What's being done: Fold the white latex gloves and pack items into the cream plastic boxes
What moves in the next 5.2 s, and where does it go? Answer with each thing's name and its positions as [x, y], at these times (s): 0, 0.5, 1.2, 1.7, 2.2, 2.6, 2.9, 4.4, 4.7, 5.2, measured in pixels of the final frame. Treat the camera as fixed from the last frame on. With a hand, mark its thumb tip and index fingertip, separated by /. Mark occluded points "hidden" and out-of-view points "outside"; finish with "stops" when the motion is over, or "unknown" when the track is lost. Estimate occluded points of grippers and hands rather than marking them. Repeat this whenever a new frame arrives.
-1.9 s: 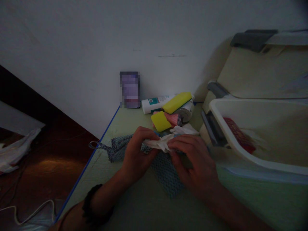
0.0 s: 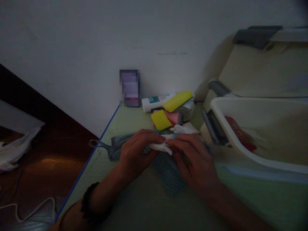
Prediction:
white latex glove: [162, 146] [163, 150] [163, 150] [165, 142] [162, 142] [165, 146] [167, 140] hidden hidden outside
left hand: [165, 147]/[165, 145] [164, 149]/[161, 143] [163, 137]/[160, 132] [166, 143]/[162, 134] [165, 143]/[161, 136] [168, 150]/[166, 141] [172, 154]/[168, 136] [255, 106]/[246, 92] [297, 97]/[288, 85] [259, 119]/[261, 116]
right hand: [174, 149]/[167, 144] [170, 150]/[171, 141] [167, 148]/[173, 139] [175, 139]/[176, 142] [170, 150]/[168, 141] [172, 144]/[175, 141] [175, 140]/[180, 130] [299, 77]/[267, 82] outside outside/[298, 104]

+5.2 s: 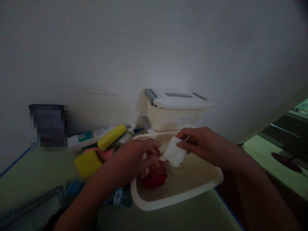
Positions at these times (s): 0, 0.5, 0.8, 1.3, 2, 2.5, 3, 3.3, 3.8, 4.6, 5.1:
white latex glove: [175, 151] [178, 168] [179, 178] [178, 176] [183, 184] [183, 194] [120, 166] [115, 171] [117, 179] [116, 165] [116, 165]
cream plastic box with grey latches: [173, 171] [173, 171] [173, 171] [173, 171] [174, 174] [172, 182] [92, 162] [89, 169] [85, 186] [85, 186] [85, 189]
left hand: [158, 160]/[162, 155] [158, 158]/[160, 157] [158, 159]/[159, 158] [157, 158]/[159, 157] [139, 159]/[136, 161] [115, 149]/[128, 140] [31, 132]/[55, 137] [17, 137]/[51, 136] [30, 137]/[51, 130] [46, 150]/[63, 142] [43, 152]/[60, 143]
right hand: [177, 144]/[175, 145] [183, 162]/[176, 160] [187, 171]/[181, 168] [185, 166]/[183, 166] [203, 150]/[196, 139] [219, 158]/[207, 147] [155, 132]/[144, 127] [141, 140]/[132, 142] [141, 147]/[130, 149] [149, 147]/[139, 142] [157, 152]/[147, 141]

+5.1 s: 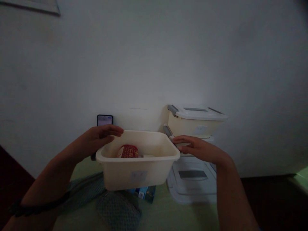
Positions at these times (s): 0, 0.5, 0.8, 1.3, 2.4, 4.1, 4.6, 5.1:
white box lid with grey handle: [193, 176] [193, 179] [193, 181] [205, 184] [158, 146] [141, 134] [138, 141] [138, 145]
left hand: [117, 137]/[122, 134] [117, 137]/[122, 135] [116, 137]/[122, 135] [116, 140]/[122, 136] [117, 143]/[123, 127] [109, 125]/[115, 116] [116, 126]/[122, 126] [117, 130]/[123, 133]
right hand: [179, 149]/[171, 142] [181, 173]/[179, 168] [182, 177]/[180, 172] [198, 182]/[192, 175] [161, 140]/[157, 135] [177, 128]/[174, 117] [167, 130]/[164, 126] [167, 136]/[163, 132]

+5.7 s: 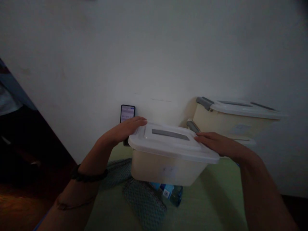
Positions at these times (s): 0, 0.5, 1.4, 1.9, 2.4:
cream plastic box with grey latches: [167, 166] [166, 168] [162, 173] [164, 169] [165, 171]
white box lid with grey handle: [171, 139] [169, 139] [165, 141] stops

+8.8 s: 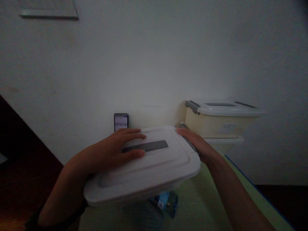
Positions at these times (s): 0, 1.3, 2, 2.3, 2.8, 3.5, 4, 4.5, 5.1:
cream plastic box with grey latches: [147, 197] [152, 187] [153, 187] [153, 187] [154, 187] [154, 187] [153, 187] [153, 187] [154, 191]
left hand: [142, 153]/[146, 140] [146, 148]/[146, 136] [145, 148]/[150, 138] [146, 148]/[150, 137] [146, 148]/[151, 138] [146, 148]/[151, 138] [145, 148]/[150, 138] [144, 148]/[150, 138] [146, 151]/[152, 140]
right hand: [176, 131]/[174, 136] [180, 126]/[176, 133] [180, 125]/[173, 132] [181, 125]/[173, 132] [180, 131]/[174, 132] [180, 129]/[172, 128] [180, 127]/[172, 132] [179, 128]/[175, 137] [176, 133]/[170, 131]

